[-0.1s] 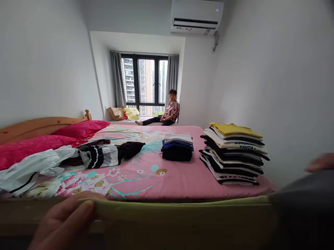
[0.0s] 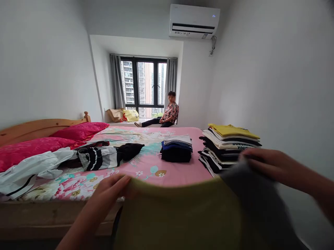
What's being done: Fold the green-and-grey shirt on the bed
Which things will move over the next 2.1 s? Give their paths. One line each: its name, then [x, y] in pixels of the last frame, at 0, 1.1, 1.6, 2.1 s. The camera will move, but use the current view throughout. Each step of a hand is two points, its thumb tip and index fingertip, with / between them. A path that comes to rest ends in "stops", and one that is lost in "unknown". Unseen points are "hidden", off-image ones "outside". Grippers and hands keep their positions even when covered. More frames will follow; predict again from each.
green-and-grey shirt: [193, 215] [170, 186] [176, 193] [190, 208]
left hand: [130, 177]/[128, 188] [139, 202]/[139, 202] unknown
right hand: [244, 162]/[241, 161] [211, 213]/[206, 213] unknown

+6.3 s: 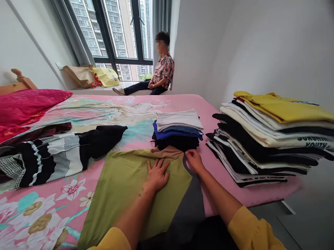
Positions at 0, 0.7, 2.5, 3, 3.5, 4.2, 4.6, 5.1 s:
green-and-grey shirt: [147, 200] [144, 198] [147, 188] [147, 192] [148, 200] [148, 217] [151, 214] [149, 187]
left hand: [168, 173]/[169, 162] [171, 185]/[167, 171] [98, 214]/[96, 199] unknown

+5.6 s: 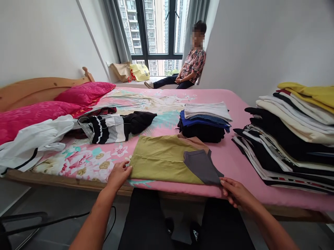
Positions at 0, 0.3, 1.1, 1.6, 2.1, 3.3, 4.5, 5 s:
green-and-grey shirt: [173, 161] [174, 160] [171, 160] [171, 164] [171, 166] [173, 165] [173, 166] [170, 170]
left hand: [131, 166]/[129, 162] [137, 159]/[141, 151] [137, 167]/[129, 170] [132, 174]/[125, 179] [132, 179]/[124, 182] [166, 179]/[172, 174] [164, 163]/[167, 156] [142, 141]/[148, 138]
right hand: [220, 181]/[219, 179] [218, 180]/[218, 180] [215, 180]/[220, 186] [218, 185]/[223, 193] [218, 190]/[223, 196] [194, 177]/[191, 169] [209, 149]/[209, 145] [194, 140]/[194, 141]

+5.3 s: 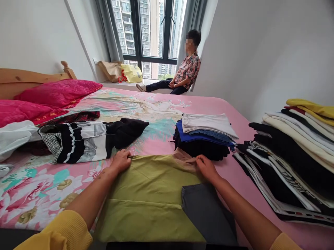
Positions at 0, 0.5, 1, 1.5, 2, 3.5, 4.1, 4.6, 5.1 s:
green-and-grey shirt: [164, 198] [163, 198] [163, 209] [162, 213] [162, 214] [166, 210] [167, 207] [168, 203] [165, 202]
left hand: [128, 158]/[130, 157] [127, 159]/[130, 158] [112, 179]/[118, 179] [109, 192]/[113, 192] [109, 199]/[114, 193] [108, 207]/[115, 197] [113, 179]/[117, 173] [120, 176]/[122, 175] [124, 197]/[127, 190]
right hand: [198, 158]/[195, 161] [188, 155]/[187, 154] [203, 192]/[194, 188] [208, 201]/[202, 199] [211, 207]/[204, 203] [218, 210]/[208, 204] [208, 174]/[207, 176] [206, 165]/[204, 170] [205, 171]/[205, 173]

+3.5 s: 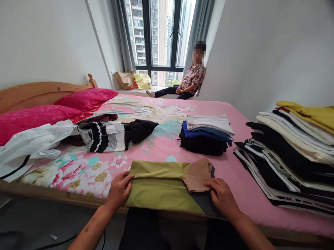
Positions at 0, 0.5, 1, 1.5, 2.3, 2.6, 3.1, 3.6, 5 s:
left hand: [129, 180]/[133, 174] [132, 162]/[134, 158] [136, 161]/[137, 160] [140, 174]/[142, 170] [151, 178]/[152, 173] [187, 187]/[190, 175] [192, 160]/[194, 161] [196, 150]/[192, 155] [204, 181]/[206, 175]
right hand: [213, 187]/[205, 182] [207, 162]/[206, 165] [205, 155]/[204, 160] [204, 160]/[205, 163] [205, 163]/[207, 168] [206, 163]/[208, 167] [213, 161]/[210, 162] [209, 176]/[210, 173] [202, 177]/[197, 166]

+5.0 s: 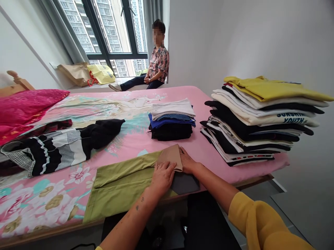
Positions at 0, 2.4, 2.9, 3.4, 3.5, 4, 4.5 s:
green-and-grey shirt: [144, 181] hidden [140, 169] [142, 176] [143, 177] [144, 182] [148, 179]

